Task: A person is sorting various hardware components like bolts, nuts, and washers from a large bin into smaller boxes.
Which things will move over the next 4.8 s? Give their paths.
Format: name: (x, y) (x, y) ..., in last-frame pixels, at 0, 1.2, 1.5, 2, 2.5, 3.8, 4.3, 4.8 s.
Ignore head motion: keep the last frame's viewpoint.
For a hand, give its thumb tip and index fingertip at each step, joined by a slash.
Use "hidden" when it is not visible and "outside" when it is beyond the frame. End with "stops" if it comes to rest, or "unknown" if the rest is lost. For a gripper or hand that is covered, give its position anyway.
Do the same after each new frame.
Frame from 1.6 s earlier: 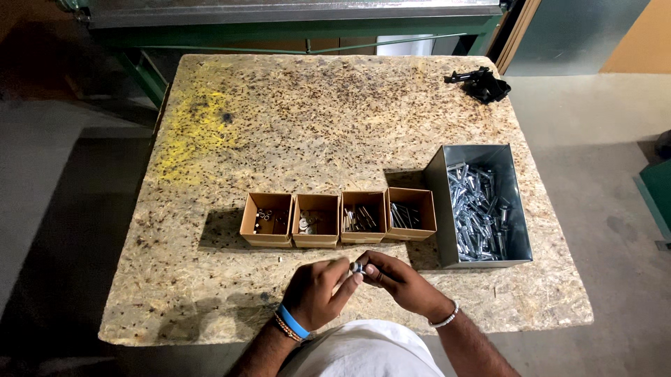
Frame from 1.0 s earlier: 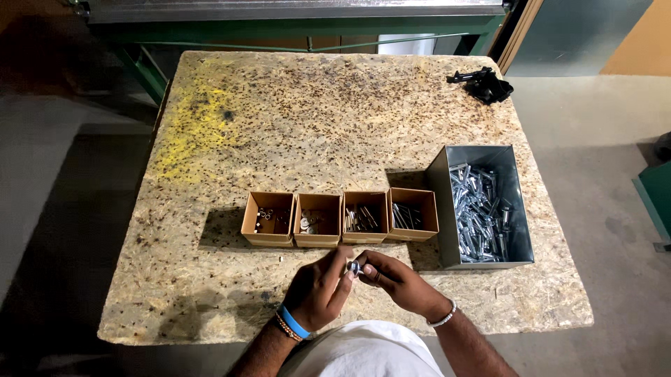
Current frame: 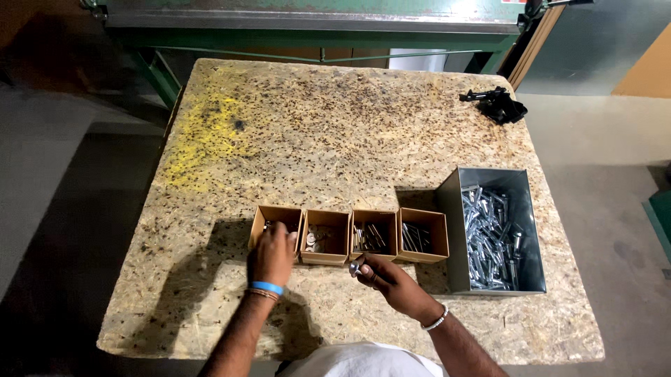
silver anchor bolt: (356, 268) (384, 260) hidden hidden hidden hidden hidden hidden
silver anchor bolt: hidden hidden hidden hidden hidden (524, 273) (394, 284) (375, 284)
left hand: (292, 236)/(285, 235) (371, 253)/(373, 245) (348, 231)/(357, 225) (347, 261)/(356, 258) (358, 277)/(365, 272) (378, 282)/(383, 274) (389, 288)/(394, 277) (373, 287)/(365, 283)
right hand: (361, 269)/(352, 273) (389, 269)/(388, 264) (427, 242)/(427, 234) (495, 262)/(498, 266) (497, 277)/(492, 272) (517, 268)/(513, 264) (401, 293)/(386, 284) (379, 291)/(367, 290)

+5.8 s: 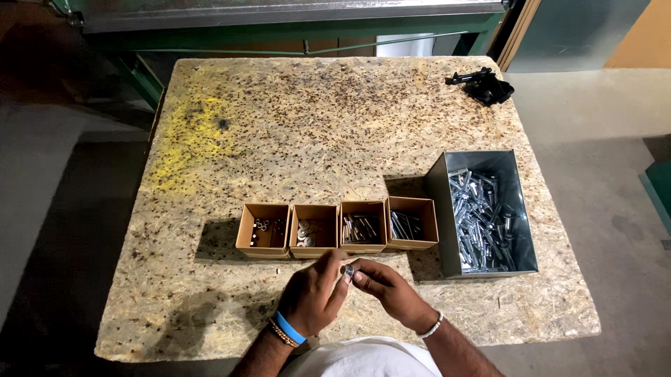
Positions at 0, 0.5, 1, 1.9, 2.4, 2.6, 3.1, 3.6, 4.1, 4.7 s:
silver anchor bolt: (349, 271) (342, 267) (336, 257) (343, 254) (363, 253) (372, 251) hidden hidden hidden hidden
left hand: (346, 280)/(348, 258) (344, 266)/(336, 261) (321, 236)/(308, 265) (320, 236)/(318, 212) (361, 250)/(361, 247) (370, 252)/(368, 245) (343, 235)/(354, 217) (343, 247)/(349, 237) (345, 255)/(350, 246) (367, 255)/(371, 240)
right hand: (353, 276)/(346, 284) (348, 273)/(339, 273) (339, 262)/(333, 266) (345, 259)/(335, 255) (368, 260)/(365, 265) (372, 256)/(368, 248) (424, 225)/(422, 218) (488, 230)/(482, 214) (476, 243)/(481, 244) (456, 246)/(453, 238)

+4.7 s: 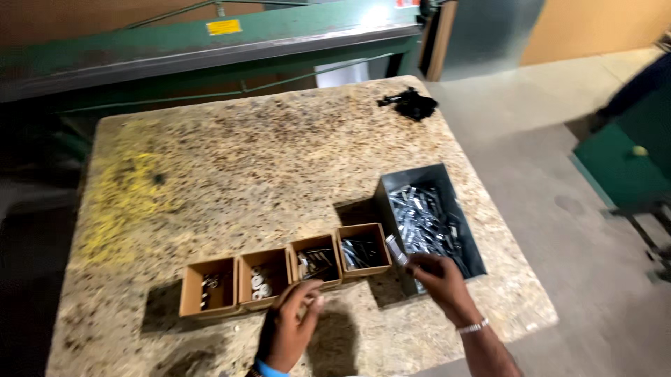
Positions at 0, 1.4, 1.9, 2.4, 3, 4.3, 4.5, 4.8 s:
silver anchor bolt: (398, 252) (300, 282) (300, 279) (297, 274) (299, 275) (317, 269) (344, 250) hidden
left hand: (319, 300)/(321, 283) (297, 287)/(300, 275) (298, 278)/(301, 274) (298, 280)/(296, 279) (231, 273)/(220, 271) (303, 266)/(302, 265) (292, 261)/(292, 255) (299, 265)/(304, 248)
right hand: (409, 268)/(406, 260) (297, 296)/(301, 298) (302, 287)/(293, 282) (295, 292)/(292, 291) (299, 288)/(301, 290) (314, 277)/(322, 266) (349, 261)/(346, 251) (360, 252)/(355, 243)

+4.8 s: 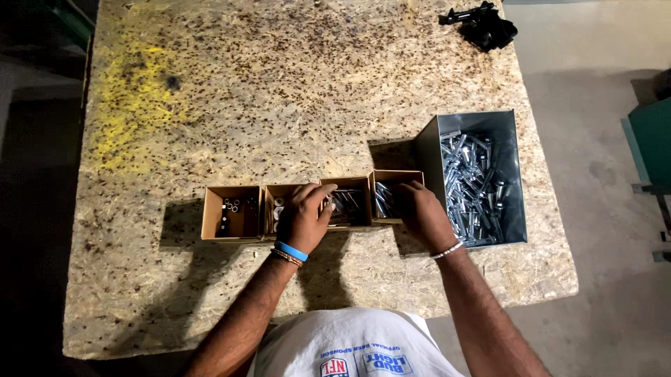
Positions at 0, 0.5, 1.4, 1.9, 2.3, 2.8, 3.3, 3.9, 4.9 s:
silver anchor bolt: hidden hidden (492, 186) (343, 218) (337, 206) (335, 207) (337, 209) (333, 210) (329, 218)
left hand: (327, 205)/(334, 188) (317, 209)/(319, 196) (305, 224)/(306, 214) (337, 224)/(344, 212) (333, 213)/(332, 211) (334, 205)/(327, 206) (333, 210)/(334, 207) (333, 203)/(323, 217) (320, 222)/(322, 216)
right hand: (394, 200)/(389, 189) (420, 195)/(421, 184) (479, 203)/(485, 205) (345, 226)/(343, 227) (335, 220)/(331, 223) (335, 216)/(333, 219) (334, 216)/(330, 220) (329, 219)/(324, 220) (329, 226)/(325, 222)

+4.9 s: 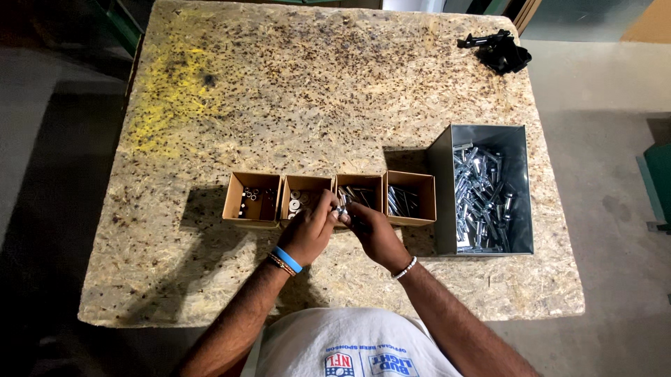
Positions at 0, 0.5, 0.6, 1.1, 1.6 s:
silver anchor bolt: (342, 210) (343, 211) (344, 210) (342, 213) (351, 221)
left hand: (334, 212)/(336, 207) (305, 189)/(307, 208) (281, 189)/(276, 202) (341, 218)/(340, 205) (348, 219)/(346, 214)

